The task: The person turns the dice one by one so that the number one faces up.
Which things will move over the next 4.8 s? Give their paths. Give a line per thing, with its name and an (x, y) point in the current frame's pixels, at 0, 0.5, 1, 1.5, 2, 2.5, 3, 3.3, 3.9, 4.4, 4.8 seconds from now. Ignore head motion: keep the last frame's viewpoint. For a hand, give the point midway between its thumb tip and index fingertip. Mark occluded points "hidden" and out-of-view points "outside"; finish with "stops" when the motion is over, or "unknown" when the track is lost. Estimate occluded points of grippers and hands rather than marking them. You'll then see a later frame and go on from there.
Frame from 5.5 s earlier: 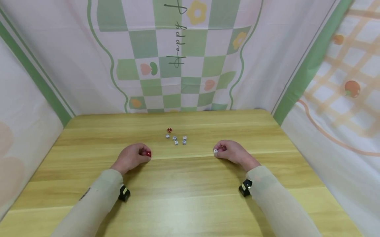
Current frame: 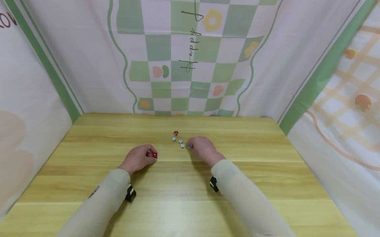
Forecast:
white die: (191, 146) (190, 149) (189, 151) (188, 153) stops
right hand: (196, 148) (197, 151) (197, 151) (195, 154) stops

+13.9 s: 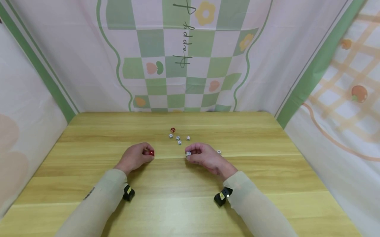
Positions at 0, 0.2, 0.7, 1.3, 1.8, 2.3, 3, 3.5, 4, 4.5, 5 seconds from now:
white die: (188, 153) (188, 153) (187, 153) (192, 153) (202, 152) (219, 146) (225, 150) (223, 152) stops
right hand: (194, 155) (194, 155) (193, 155) (198, 156) (208, 154) (225, 149) (232, 151) (229, 154) stops

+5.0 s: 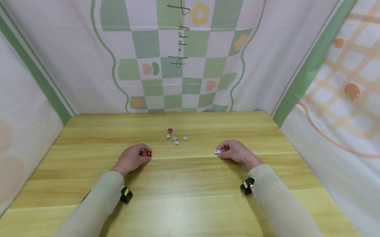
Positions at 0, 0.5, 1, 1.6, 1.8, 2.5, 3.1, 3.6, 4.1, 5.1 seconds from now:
white die: (168, 136) (168, 136) (168, 136) (168, 136) (168, 136) (168, 136) (168, 138) (166, 140) (167, 142) (169, 147)
left hand: (158, 156) (159, 156) (159, 154) (168, 139) (173, 138) (178, 137) (178, 142) (177, 143) (176, 143) (179, 149)

